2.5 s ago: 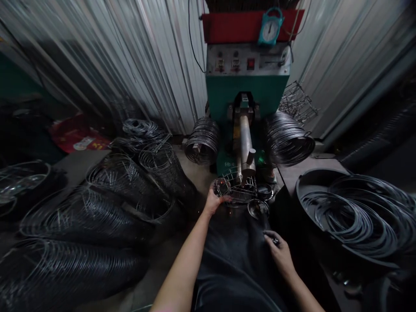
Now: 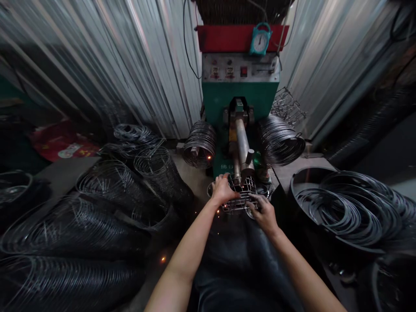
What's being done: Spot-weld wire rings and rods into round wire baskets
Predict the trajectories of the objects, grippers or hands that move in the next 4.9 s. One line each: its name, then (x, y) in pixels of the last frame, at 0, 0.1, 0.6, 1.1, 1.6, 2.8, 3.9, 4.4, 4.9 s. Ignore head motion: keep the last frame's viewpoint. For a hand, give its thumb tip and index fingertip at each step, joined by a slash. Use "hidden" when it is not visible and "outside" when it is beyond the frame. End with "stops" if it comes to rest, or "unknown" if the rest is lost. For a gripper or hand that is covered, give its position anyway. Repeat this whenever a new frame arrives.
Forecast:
round wire grid basket frame: hidden hidden hidden hidden hidden (233, 210) (227, 216) (225, 243) (238, 267)
left hand: (239, 195)/(229, 174) (239, 193)/(228, 172) (239, 195)/(230, 174) (241, 206)/(231, 181) (235, 183)/(231, 180) (214, 226)/(217, 222) (159, 215)/(163, 215) (192, 236)/(197, 218) (223, 254)/(218, 233)
right hand: (248, 203)/(246, 196) (252, 212)/(250, 207) (257, 245)/(256, 248) (260, 253)/(260, 259) (259, 192)/(256, 191) (248, 186)/(249, 187) (242, 213)/(241, 211) (252, 231)/(251, 239) (321, 221)/(321, 219)

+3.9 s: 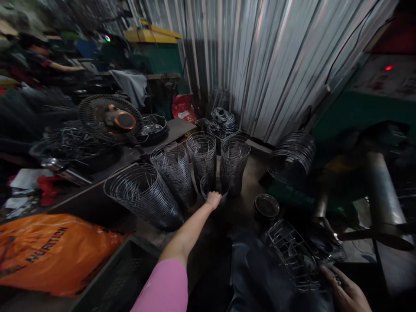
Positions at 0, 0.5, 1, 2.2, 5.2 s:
round wire grid basket frame: (294, 256) (294, 296) outside (298, 308) outside
left hand: (220, 197)/(222, 199) (261, 250)/(263, 232) (280, 296)/(274, 263) (268, 270)/(269, 259) (289, 188)/(286, 175)
right hand: (324, 273)/(317, 267) (332, 309)/outside outside outside unknown

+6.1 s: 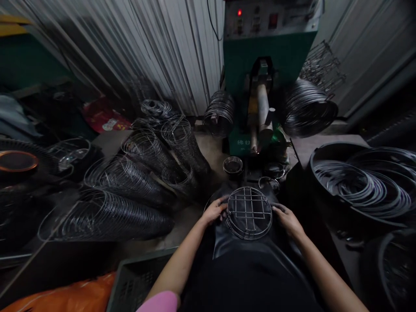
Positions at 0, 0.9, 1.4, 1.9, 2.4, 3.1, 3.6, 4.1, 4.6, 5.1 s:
thin steel wire ring: (220, 213) (220, 209) (212, 209) hidden hidden (220, 205) (214, 173) (249, 192) (249, 211) (249, 212)
left hand: (229, 205)/(230, 196) (229, 219)/(231, 199) (239, 237)/(227, 199) (227, 214)/(224, 198) (231, 206)/(232, 197) (240, 235)/(228, 199) (198, 177)/(200, 172) (226, 195)/(229, 186) (233, 203)/(230, 193) (232, 205)/(232, 196)

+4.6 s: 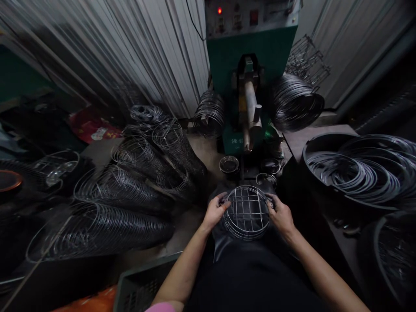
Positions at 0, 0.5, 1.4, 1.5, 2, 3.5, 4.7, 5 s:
round wire grid basket frame: (247, 211) (247, 213) (247, 212) (247, 213) (248, 212) (252, 176) (253, 172) (251, 169)
left hand: (230, 203)/(227, 193) (229, 205)/(228, 196) (240, 230)/(226, 197) (240, 229)/(226, 196) (234, 196)/(227, 181) (246, 189)/(244, 166) (250, 180)/(248, 161) (249, 176)/(246, 156)
right hand: (268, 202)/(264, 194) (265, 202)/(261, 195) (264, 207)/(263, 199) (264, 203)/(263, 198) (277, 191)/(274, 186) (276, 196)/(275, 188) (256, 179)/(251, 176) (255, 175)/(249, 173)

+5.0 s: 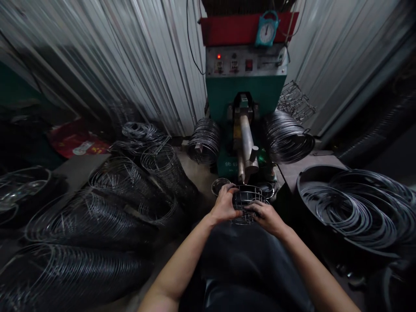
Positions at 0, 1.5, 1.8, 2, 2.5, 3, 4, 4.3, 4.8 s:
round wire grid basket frame: (246, 205) (239, 189) (241, 187) (238, 186) (243, 209) (248, 212) (243, 206) (242, 202) (242, 201)
small metal spacer tool: hidden hidden hidden (269, 215) (286, 231) (262, 213) hidden hidden hidden
left hand: (243, 213)/(240, 190) (242, 188)/(237, 172) (237, 195)/(228, 169) (233, 196)/(219, 176) (237, 224)/(229, 193) (248, 226)/(245, 196) (242, 214)/(240, 194) (241, 208)/(239, 189) (242, 207)/(240, 187)
right hand: (250, 213)/(243, 210) (251, 184)/(248, 185) (269, 197)/(267, 196) (268, 210)/(267, 210) (278, 229)/(277, 225) (260, 220)/(256, 214) (247, 211)/(242, 210) (246, 205)/(242, 204) (248, 202)/(245, 202)

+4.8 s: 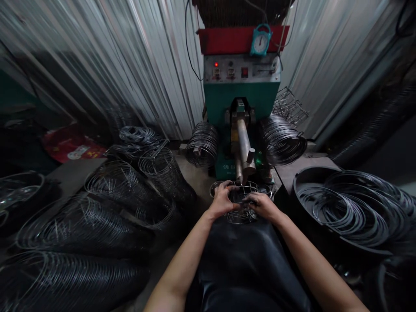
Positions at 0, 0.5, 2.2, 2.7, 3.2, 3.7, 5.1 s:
round wire grid basket frame: (240, 203) (239, 197) hidden (245, 217) (243, 209) (240, 202) hidden
small metal spacer tool: hidden hidden (278, 236) (252, 220) hidden hidden (279, 226)
left hand: (240, 208)/(238, 189) (240, 199)/(237, 182) unknown
right hand: (246, 203)/(243, 204) (246, 196)/(241, 193) (269, 237)/(269, 232) (252, 224)/(247, 219) (249, 220)/(241, 216) (247, 203)/(241, 203) (281, 224)/(279, 221)

